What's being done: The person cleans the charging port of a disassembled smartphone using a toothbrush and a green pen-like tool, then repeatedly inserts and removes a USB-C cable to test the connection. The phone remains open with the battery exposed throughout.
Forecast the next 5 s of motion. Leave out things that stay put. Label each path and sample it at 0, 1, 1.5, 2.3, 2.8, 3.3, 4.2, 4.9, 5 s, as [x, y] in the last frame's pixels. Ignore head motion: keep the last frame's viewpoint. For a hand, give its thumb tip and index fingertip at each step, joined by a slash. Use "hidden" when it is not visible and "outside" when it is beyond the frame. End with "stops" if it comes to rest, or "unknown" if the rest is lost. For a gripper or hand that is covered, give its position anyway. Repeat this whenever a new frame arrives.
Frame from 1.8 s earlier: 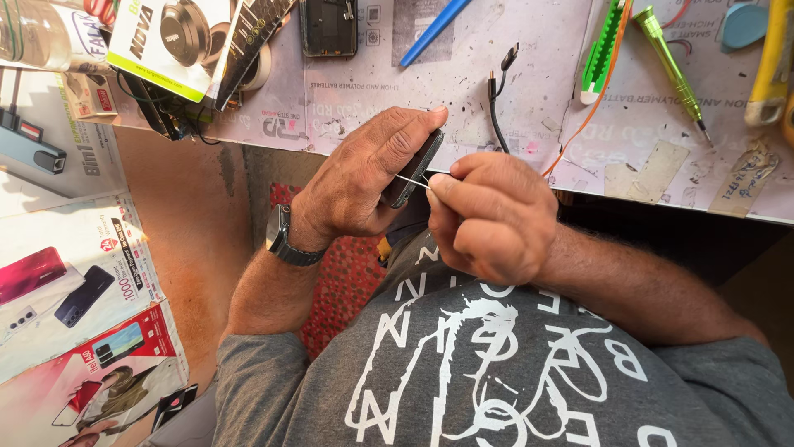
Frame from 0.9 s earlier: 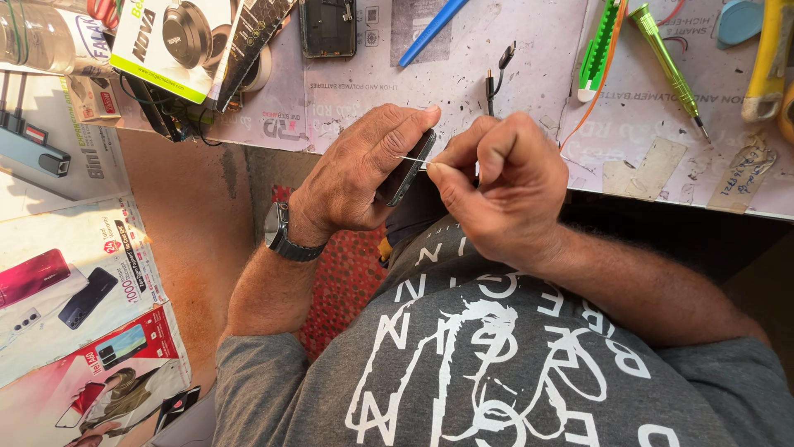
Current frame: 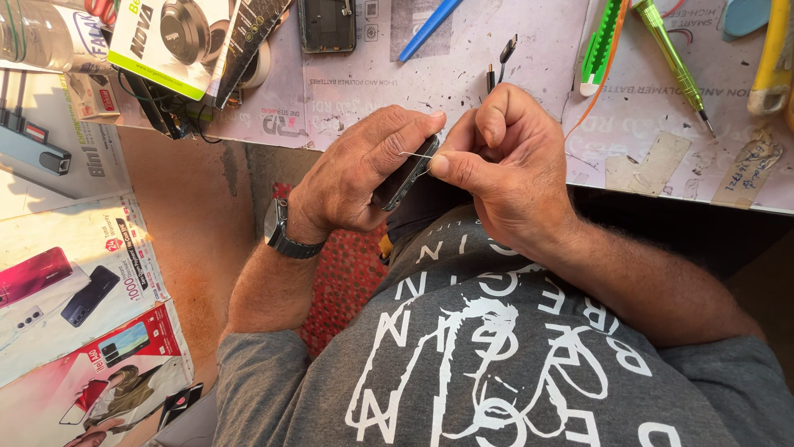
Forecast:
opened smartphone with exposed battery: [407, 174] [397, 178] [370, 169] outside [442, 33] [395, 47] [345, 68] [293, 81] [301, 78]
thin metal needle probe on orange wire: [418, 155] hidden hidden hidden hidden hidden hidden [548, 27] [548, 27]
black USB cable: [495, 72] [495, 72] [495, 72] [495, 72] [495, 72] [495, 72] [495, 72] [487, 133] [491, 131]
left hand: [421, 195]/[438, 114] [411, 191]/[428, 121] [388, 174]/[407, 113] [479, 94]/[464, 1] [431, 43]/outside [393, 58]/outside [368, 85]/outside [296, 104]/outside [298, 104]/outside
right hand: [441, 161]/[492, 142] [481, 122]/[493, 106] [409, 183]/[388, 155] [657, 20]/[635, 17] [531, 238]/[544, 221] outside [469, 104]/[504, 58] [461, 155]/[470, 118] [467, 153]/[478, 117]

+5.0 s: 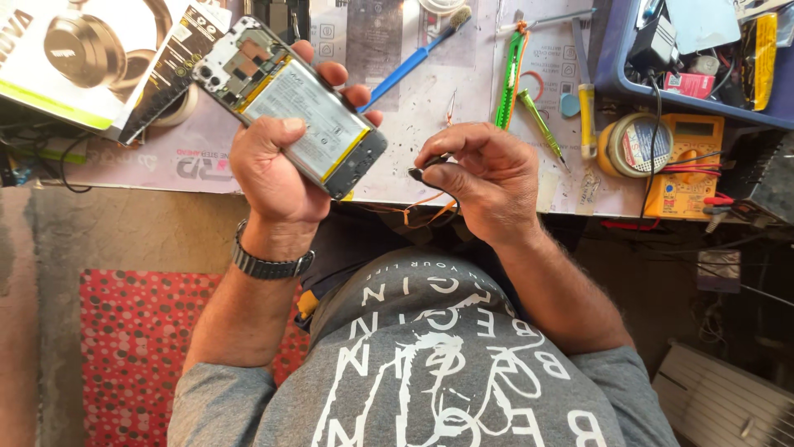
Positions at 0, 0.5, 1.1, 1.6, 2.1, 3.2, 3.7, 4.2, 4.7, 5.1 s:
opened smartphone with exposed battery: [290, 108] [335, 90] [371, 96] [371, 97] [415, 154] [430, 167] [368, 106] [372, 105] [373, 106] [362, 98]
black USB cable: [429, 168] [461, 125] [476, 141] [458, 152] [475, 132] [467, 124] [520, 107] [414, 177] stops
left hand: [290, 126]/[304, 43] [326, 91]/[346, 35] [350, 81]/[386, 55] [352, 81]/[385, 56] [422, 176]/[457, 119] [439, 194]/[465, 148] [363, 116]/[391, 39] [353, 97]/[384, 54] [357, 101]/[388, 55] [354, 105]/[375, 37]
right hand: [430, 172]/[438, 147] [467, 95]/[464, 69] [463, 150]/[464, 150] [438, 175]/[442, 153] [483, 118]/[485, 107] [475, 119]/[468, 104] [532, 116]/[526, 108] [436, 183]/[427, 193] stops

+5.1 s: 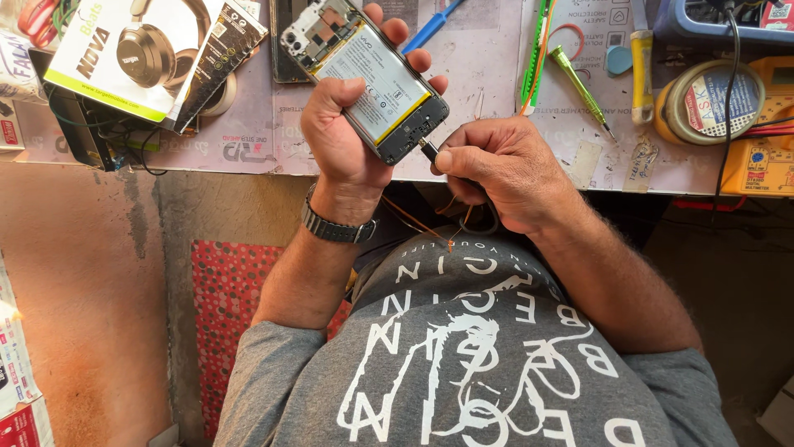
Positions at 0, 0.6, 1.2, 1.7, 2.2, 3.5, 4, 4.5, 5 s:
black USB cable: [431, 151] [432, 151] [436, 151] [434, 147] [434, 153] [439, 151] [440, 154] [448, 158] [452, 157]
left hand: [354, 86]/[376, 12] [354, 94]/[372, 15] [362, 95]/[383, 27] [359, 98]/[362, 18] [364, 101]/[380, 28] [371, 98]/[393, 36] [376, 100]/[401, 47] [368, 101]/[399, 41] [366, 102]/[383, 37]
right hand: [443, 157]/[443, 170] [444, 153]/[445, 164] [446, 151]/[453, 166] [442, 149]/[445, 160] [444, 154]/[451, 166] [445, 154]/[450, 166] [446, 156]/[451, 168] [450, 173]/[465, 146] [429, 155]/[454, 137]

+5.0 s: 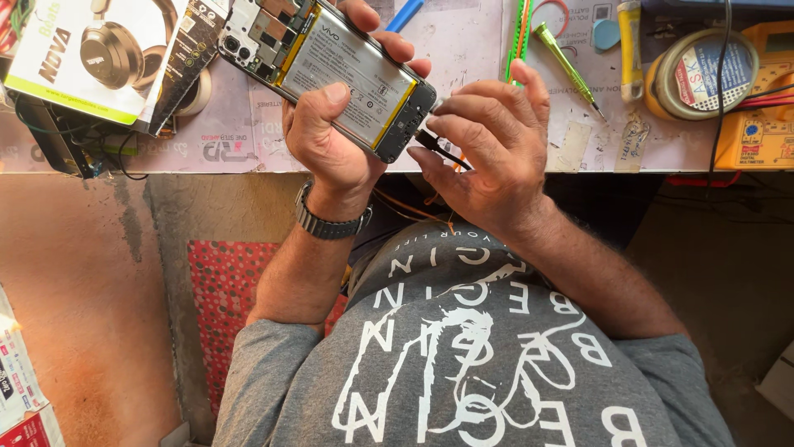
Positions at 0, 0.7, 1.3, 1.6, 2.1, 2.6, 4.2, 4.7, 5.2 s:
opened smartphone with exposed battery: [329, 72] [340, 76] [338, 74] [336, 74] [330, 71] [327, 74] [307, 58] [277, 64] [297, 68]
black USB cable: [434, 145] [441, 148] [435, 144] [434, 142] [450, 157] [492, 261] [563, 19] stops
clear spray bottle: hidden hidden hidden hidden hidden hidden outside [431, 256] [398, 158]
left hand: [338, 93]/[352, 23] [347, 96]/[347, 9] [340, 93]/[344, 10] [343, 96]/[344, 10] [327, 84]/[335, 2] [312, 76]/[339, 21] [283, 50]/[301, 8] [242, 63]/[265, 9] [266, 55]/[284, 26]
right hand: [411, 145]/[434, 124] [423, 141]/[437, 136] [415, 157]/[438, 136] [430, 157]/[434, 139] [447, 178]/[456, 158] [475, 300]/[491, 282] outside [486, 251]/[387, 137] [377, 177]/[376, 88]

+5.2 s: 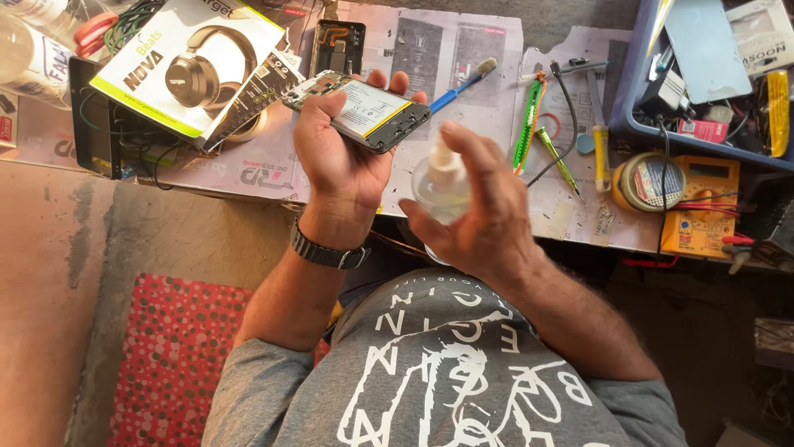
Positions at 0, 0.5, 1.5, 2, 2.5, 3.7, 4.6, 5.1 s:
opened smartphone with exposed battery: [357, 110] [356, 111] [347, 109] [327, 104] [322, 105] [373, 110] [366, 117] [374, 124]
clear spray bottle: [443, 189] [434, 178] [427, 169] hidden hidden hidden hidden hidden
blue toothbrush: [452, 92] [452, 92] [452, 92] [452, 92] [452, 92] [440, 172] [466, 164] [437, 152]
left hand: [339, 94]/[356, 78] [343, 97]/[362, 77] [335, 101]/[341, 75] [321, 101]/[324, 59] [312, 102]/[321, 69] [355, 91]/[377, 75] [348, 98]/[368, 85] [358, 106]/[379, 92]
right hand: [410, 205]/[454, 132] [404, 191]/[439, 120] [399, 167]/[438, 102] unknown

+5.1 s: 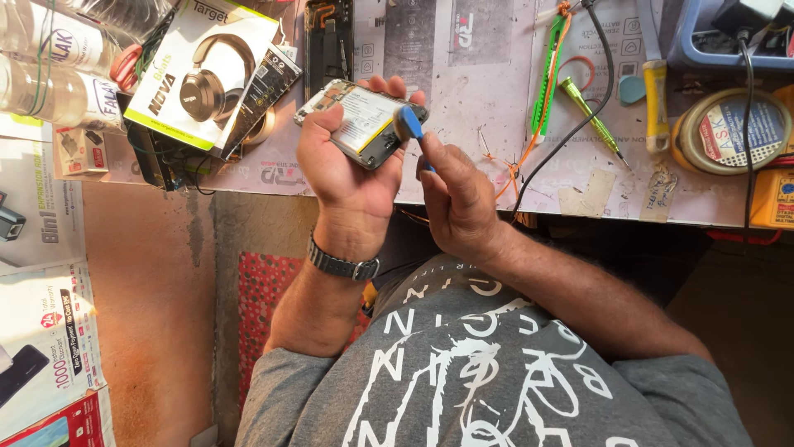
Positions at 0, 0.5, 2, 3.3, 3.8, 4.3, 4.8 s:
opened smartphone with exposed battery: [360, 122] [363, 116] [338, 154] [394, 194] [400, 181] [412, 185] [425, 179]
blue toothbrush: [422, 149] [421, 138] [416, 151] [398, 134] [465, 182] [451, 191] [457, 193]
left hand: [335, 108]/[361, 84] [340, 104]/[361, 80] [312, 144]/[339, 119] [402, 206]/[436, 199] [399, 195]/[406, 140] [413, 191]/[421, 139] [431, 185]/[433, 132]
right hand: [428, 170]/[431, 136] [429, 174]/[431, 142] [391, 167]/[384, 157] [427, 174]/[389, 125] [482, 207]/[461, 168] [476, 212]/[447, 181] [475, 209]/[457, 177]

